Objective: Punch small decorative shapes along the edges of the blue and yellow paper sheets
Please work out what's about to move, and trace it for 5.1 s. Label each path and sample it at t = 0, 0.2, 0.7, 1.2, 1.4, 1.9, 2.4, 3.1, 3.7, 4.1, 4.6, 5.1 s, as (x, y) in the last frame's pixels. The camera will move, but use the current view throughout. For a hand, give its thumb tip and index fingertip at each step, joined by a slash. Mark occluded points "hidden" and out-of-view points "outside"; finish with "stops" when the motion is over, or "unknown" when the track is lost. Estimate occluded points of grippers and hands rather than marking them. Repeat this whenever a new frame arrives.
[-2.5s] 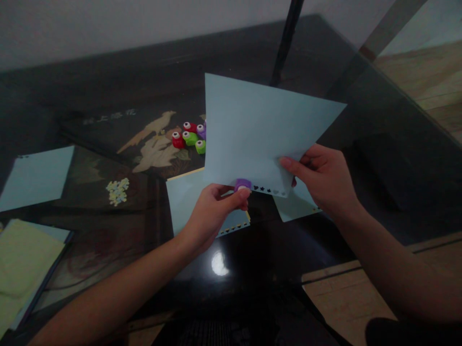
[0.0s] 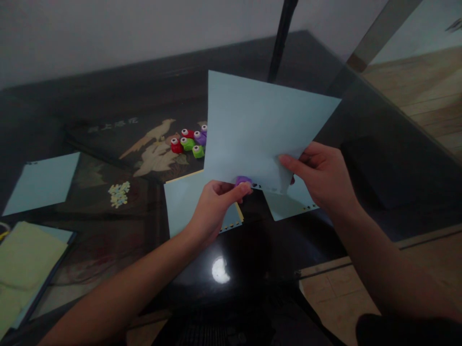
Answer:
light blue paper sheet: (258, 132) (256, 137) (255, 141) (259, 147) (256, 148) (259, 146) (261, 140) (299, 103) (349, 86) (344, 88) (347, 85) (347, 83)
purple craft punch: (244, 184) (246, 187) (247, 189) (246, 188) (246, 188) (245, 187) (246, 188) (246, 190) (239, 168) (252, 125) (254, 133) (254, 132)
left hand: (253, 183)/(251, 190) (255, 187)/(252, 195) (256, 189)/(251, 197) (252, 184)/(250, 186) (251, 185)/(251, 186) (254, 191)/(251, 184) (253, 190)/(250, 186) (254, 199)/(252, 182) (245, 157)/(249, 158) (259, 127)/(259, 117) (259, 134)/(256, 127) (257, 132)/(256, 122)
right hand: (277, 160)/(276, 158) (277, 162)/(276, 162) (276, 165)/(276, 167) (276, 163)/(275, 163) (274, 162)/(272, 162) (274, 163)/(274, 160) (278, 158)/(279, 157) (306, 138)/(309, 137) (348, 119)/(347, 125) (348, 117)/(342, 122) stops

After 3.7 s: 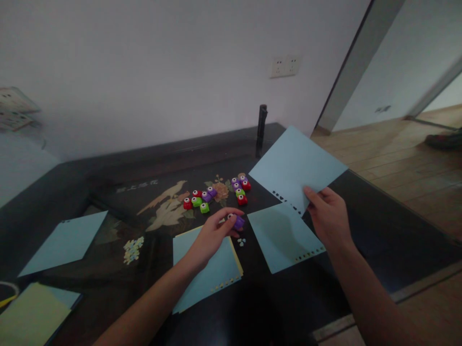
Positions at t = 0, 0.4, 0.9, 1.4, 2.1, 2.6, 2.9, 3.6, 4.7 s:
light blue paper sheet: (297, 169) (297, 170) (298, 169) (298, 167) (286, 174) (264, 203) (279, 215) (285, 233) (286, 234)
purple craft punch: (237, 222) (247, 186) (249, 190) (249, 190) hidden hidden hidden (249, 191) (249, 191)
left hand: (240, 215)/(243, 214) (250, 189)/(250, 182) (252, 192)/(249, 187) (250, 191)/(249, 183) (242, 172)/(247, 173) (239, 196)/(237, 192) (251, 213)/(246, 193) (256, 229)/(255, 215) (257, 232)/(257, 226)
right hand: (303, 188)/(305, 190) (303, 186)/(303, 188) (305, 186)/(304, 188) (305, 186)/(303, 187) (297, 191)/(294, 189) (281, 199)/(278, 200) (288, 206)/(289, 198) (295, 217)/(290, 209) (296, 217)/(294, 207)

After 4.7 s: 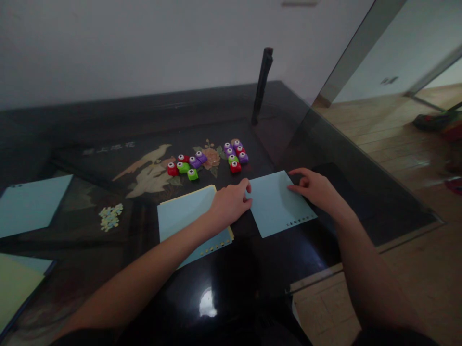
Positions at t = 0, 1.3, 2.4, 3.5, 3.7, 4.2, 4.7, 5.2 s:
light blue paper sheet: (192, 219) (192, 219) (192, 219) (192, 219) (192, 219) (195, 225) (192, 228) (181, 223)
left hand: (249, 200)/(250, 194) (270, 231)/(275, 225) (155, 201)/(161, 199) (174, 231)/(164, 202) (175, 230)/(164, 203) (175, 231)/(167, 206) (174, 231)/(167, 209) (161, 223)/(162, 206)
right hand: (289, 187)/(289, 176) (281, 174)/(277, 171) (268, 169)/(263, 168) (214, 210)/(214, 187) (215, 209)/(214, 187) (215, 208)/(212, 190) (217, 207)/(211, 196) (211, 197)/(215, 180)

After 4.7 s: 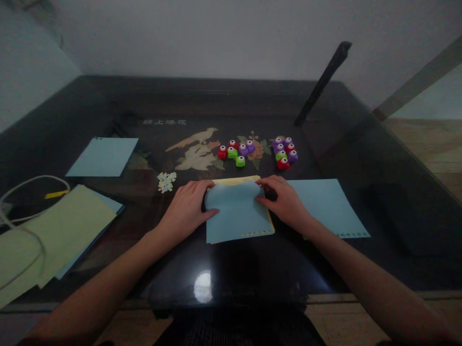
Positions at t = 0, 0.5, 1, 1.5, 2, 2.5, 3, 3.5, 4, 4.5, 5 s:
light blue paper sheet: (237, 210) (241, 202) (245, 205) (243, 211) (238, 212) (233, 201) (236, 203) (233, 189) (248, 181) (262, 158) (260, 157)
green craft punch: (240, 161) (240, 161) (240, 161) (240, 161) (240, 161) (250, 162) (261, 163) (274, 165) (293, 201) (286, 199) (285, 197)
left hand: (216, 209)/(213, 187) (218, 198)/(214, 183) (222, 204)/(217, 213) (229, 220)/(220, 227) (226, 220)/(220, 222) (222, 213)/(211, 223) (223, 215)/(212, 223) (222, 205)/(213, 218) (235, 203)/(226, 221) (244, 178)/(235, 187) (243, 182)/(236, 194)
right hand: (258, 197)/(255, 186) (269, 186)/(271, 170) (269, 187)/(269, 179) (265, 188)/(267, 183) (258, 174)/(259, 177) (245, 163)/(239, 164) (245, 167)/(244, 168) (269, 171)/(269, 162) (279, 211)/(281, 201) (285, 203)/(278, 197) (283, 203)/(279, 196)

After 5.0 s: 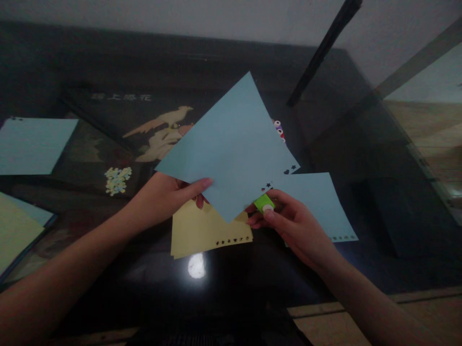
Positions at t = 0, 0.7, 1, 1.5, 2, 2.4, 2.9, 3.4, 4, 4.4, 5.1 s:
light blue paper sheet: (231, 151) (231, 151) (230, 150) (231, 153) (237, 158) stops
green craft punch: (265, 204) (268, 206) (268, 205) (270, 205) (271, 204) (273, 202) stops
left hand: (212, 183)/(203, 199) (211, 184)/(200, 199) (213, 185)/(202, 199) (214, 187)/(202, 201) (218, 192)/(204, 216) (218, 193)/(204, 217) (219, 192)/(204, 218) (218, 193)/(204, 219) stops
right hand: (261, 212)/(258, 200) (263, 214)/(261, 200) (263, 214)/(261, 199) (266, 212)/(263, 202) (265, 213)/(263, 202) (266, 207)/(264, 200) (267, 204)/(263, 200) (268, 201)/(262, 202) stops

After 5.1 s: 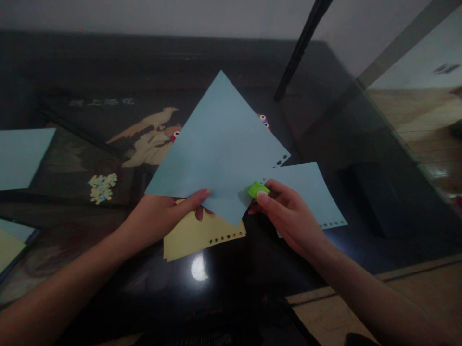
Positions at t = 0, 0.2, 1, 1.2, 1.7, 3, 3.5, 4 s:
light blue paper sheet: (220, 154) (220, 154) (219, 153) (219, 153) (220, 157) (216, 159) (203, 147) (199, 147)
green craft punch: (258, 191) (259, 192) (262, 191) (262, 191) (263, 191) (260, 190) (262, 202) (273, 192)
left hand: (209, 193)/(195, 220) (209, 194)/(196, 220) (209, 197)/(197, 224) (210, 198)/(197, 224) (214, 200)/(201, 227) (211, 193)/(199, 220) (200, 183)/(189, 210) (196, 181)/(183, 206)
right hand: (255, 194)/(252, 192) (255, 194)/(253, 192) (258, 194)/(254, 193) (259, 194)/(257, 191) (258, 194)/(259, 194) (258, 194)/(251, 184) (258, 214)/(248, 185) (276, 186)/(267, 189)

